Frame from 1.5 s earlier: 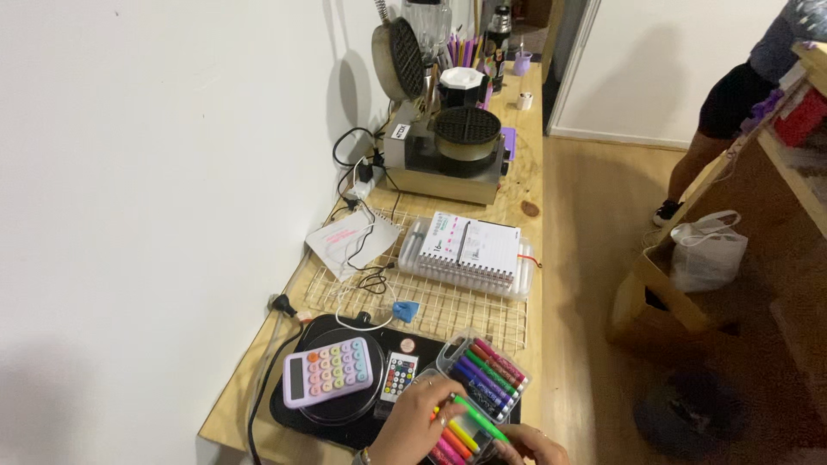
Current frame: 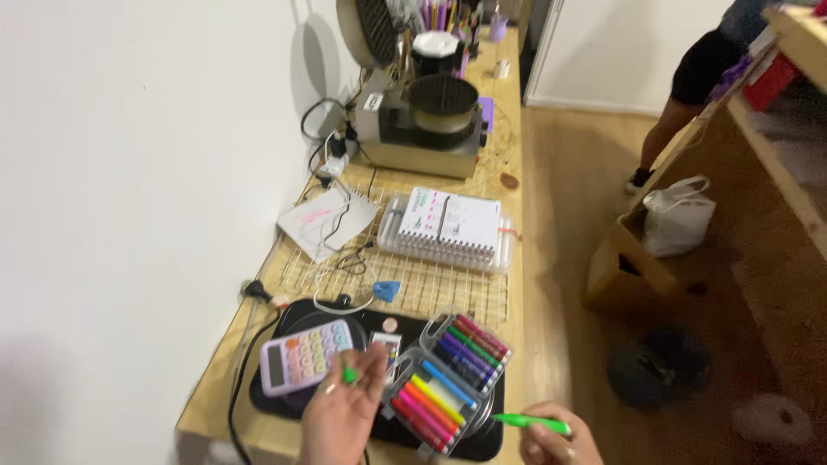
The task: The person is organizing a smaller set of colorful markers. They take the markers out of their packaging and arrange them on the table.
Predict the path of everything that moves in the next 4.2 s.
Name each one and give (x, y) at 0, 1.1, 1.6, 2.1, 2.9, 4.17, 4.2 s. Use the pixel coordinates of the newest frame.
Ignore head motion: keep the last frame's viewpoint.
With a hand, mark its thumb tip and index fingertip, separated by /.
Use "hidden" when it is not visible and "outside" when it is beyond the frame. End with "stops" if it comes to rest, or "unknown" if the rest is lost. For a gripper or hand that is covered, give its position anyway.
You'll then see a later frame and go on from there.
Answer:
light green marker: (534, 422) (559, 417) (544, 424) (514, 440) (499, 422) (526, 429) (524, 430)
green marker cap: (349, 376) (460, 398) (481, 411) (482, 427) (491, 420) (517, 429) (515, 429)
left hand: (335, 367)/(350, 373) (470, 416)/(466, 401) (491, 426)/(487, 410) (487, 436)/(484, 422) (477, 415)/(468, 423) (490, 437)/(483, 419) (491, 437)/(484, 420)
right hand: (536, 430)/(527, 423) (558, 435)/(550, 414) (534, 443)/(528, 418) (494, 448)/(500, 434) (505, 430)/(499, 418) (513, 438)/(507, 414) (509, 436)/(505, 414)

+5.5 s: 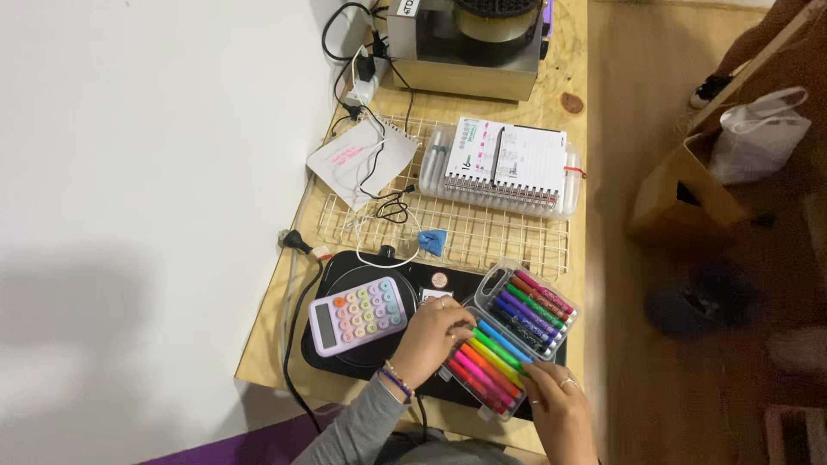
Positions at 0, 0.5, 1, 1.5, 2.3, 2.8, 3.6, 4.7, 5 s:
light blue marker: (505, 342) (505, 342) (505, 342) (505, 342) (509, 378) (528, 418) outside outside outside
blue marker cap: (486, 327) (486, 327) (486, 327) (486, 327) (491, 342) (488, 352) (478, 378) (513, 409) (516, 406)
left hand: (475, 336)/(476, 335) (477, 338)/(478, 330) (478, 341)/(472, 340) (491, 330)/(476, 332) (491, 331)/(482, 339) (506, 365)/(505, 370) (480, 380)/(487, 361) (519, 415)/(518, 394) (518, 410)/(520, 392)
right hand: (530, 386)/(528, 372) (525, 384)/(524, 374) (520, 398)/(525, 375) (520, 367)/(523, 359) (510, 361)/(522, 354) (539, 370)/(532, 358) (656, 383)/(651, 402) (572, 396)/(570, 389) (545, 410)/(550, 390)

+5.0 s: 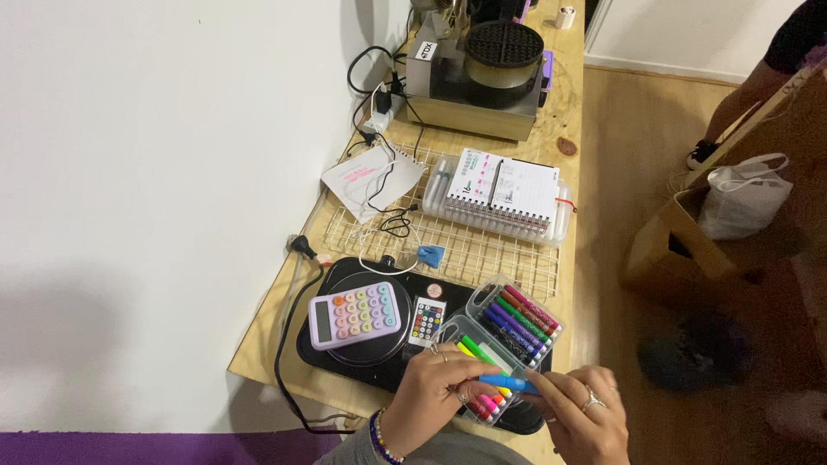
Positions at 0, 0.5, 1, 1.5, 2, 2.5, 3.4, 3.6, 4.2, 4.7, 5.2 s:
light blue marker: (530, 387) (509, 388) (502, 399) (498, 395) (557, 384) (559, 401) (521, 400) (520, 400) (509, 394) (496, 359) (491, 352)
blue marker cap: (498, 380) (500, 386) (498, 397) (494, 392) (551, 382) (557, 399) (516, 399) (515, 398) (505, 390) (478, 343) (477, 339)
left hand: (500, 394)/(502, 375) (503, 398)/(505, 383) (478, 399)/(494, 390) (476, 390)/(477, 400) (460, 358)/(459, 382) (497, 398)/(500, 385) (510, 408)/(508, 394) (505, 409)/(506, 393) (503, 397)/(502, 388) (461, 342)/(476, 339) (464, 347)/(475, 334)
right hand: (525, 398)/(531, 377) (526, 395)/(513, 380) (498, 412)/(492, 420) (495, 410)/(498, 420) (550, 393)/(542, 390) (553, 405)/(536, 402) (520, 415)/(514, 397) (522, 417)/(514, 396) (518, 408)/(515, 392) (523, 391)/(523, 381) (516, 384)/(520, 385)

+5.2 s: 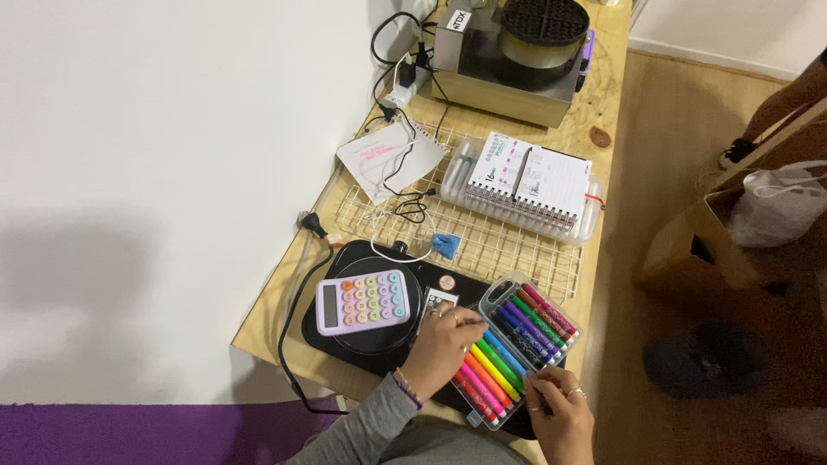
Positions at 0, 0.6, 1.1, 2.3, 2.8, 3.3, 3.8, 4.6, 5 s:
light blue marker: (507, 355) (540, 396) stops
black marker: (519, 341) (519, 341) (519, 341) (519, 341) (519, 341) (530, 365) (556, 395) (558, 430) (559, 427)
clear plastic marker case: (512, 351) (512, 351) (512, 351) (522, 369) stops
left hand: (476, 344)/(488, 332) (494, 357)/(487, 331) (500, 342)/(492, 324) (510, 331)/(498, 329) (507, 331)/(497, 330) (499, 326)/(499, 329) (549, 383)/(545, 380) (542, 422)/(549, 408) (547, 421)/(546, 416)
right hand: (528, 387)/(531, 389) (518, 415)/(530, 377) (751, 381)/(751, 355) (519, 410)/(534, 374) (520, 411)/(532, 374) (521, 408)/(533, 373) (531, 395)/(538, 365) (531, 414)/(524, 400) (534, 412)/(527, 405)

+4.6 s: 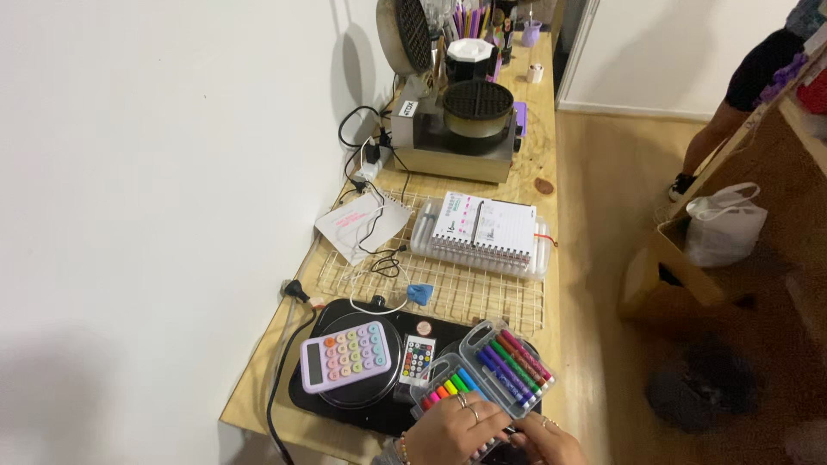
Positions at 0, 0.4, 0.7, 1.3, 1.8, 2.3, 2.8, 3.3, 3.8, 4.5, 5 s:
black marker: (510, 430) (513, 429) (518, 432) (605, 403) (614, 376) (560, 394) (545, 405) (509, 410) (494, 405) (537, 396) (519, 418)
black marker cap: hidden hidden hidden (408, 357) (405, 374) (478, 376) (498, 391) hidden hidden hidden hidden
left hand: (507, 434)/(511, 421) (512, 434)/(511, 428) (516, 439)/(513, 428) (420, 360)/(424, 359) (431, 373)/(432, 372) (498, 393)/(495, 381) (513, 411)/(510, 390) (505, 419)/(498, 415) (487, 409)/(474, 411) (503, 405)/(526, 392) (502, 422)/(492, 419)
right hand: (512, 443)/(505, 430) (516, 441)/(509, 435) (521, 437)/(518, 440) (599, 421)/(599, 405) (595, 383)/(613, 377) (556, 411)/(564, 393) (535, 427)/(541, 407) (508, 434)/(512, 411) (500, 420)/(486, 416) (531, 422)/(522, 401) (509, 435)/(515, 451)

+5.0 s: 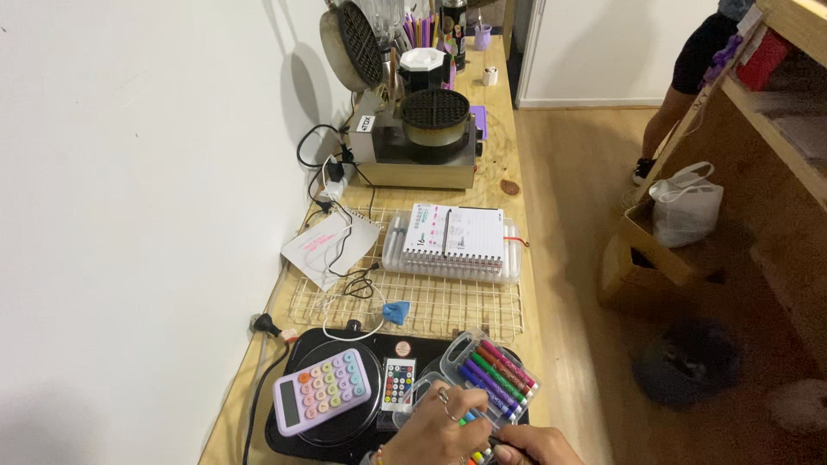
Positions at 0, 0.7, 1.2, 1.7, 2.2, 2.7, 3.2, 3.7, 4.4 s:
black marker: (499, 443) (524, 419) (519, 442) (525, 450) (524, 442) (498, 428) (492, 431) (485, 444) (472, 406)
black marker cap: hidden (516, 416) (518, 441) (524, 449) (522, 442) (490, 427) (486, 430) (478, 442) (453, 386)
left hand: (487, 442)/(476, 441) (455, 391)/(463, 418) (471, 427)/(495, 429) (497, 457)/(505, 446) (510, 453)/(512, 438) (487, 443)/(484, 430) (484, 447)/(483, 437) (481, 454)/(480, 443) (443, 379)/(446, 378)
right hand: (496, 454)/outside (530, 420)/(531, 410) (520, 451)/(501, 449) (521, 463)/(497, 452) (520, 459)/(497, 432) (502, 441)/(498, 417) (503, 451)/(497, 421) (486, 455)/(494, 438) (503, 443)/(502, 426)

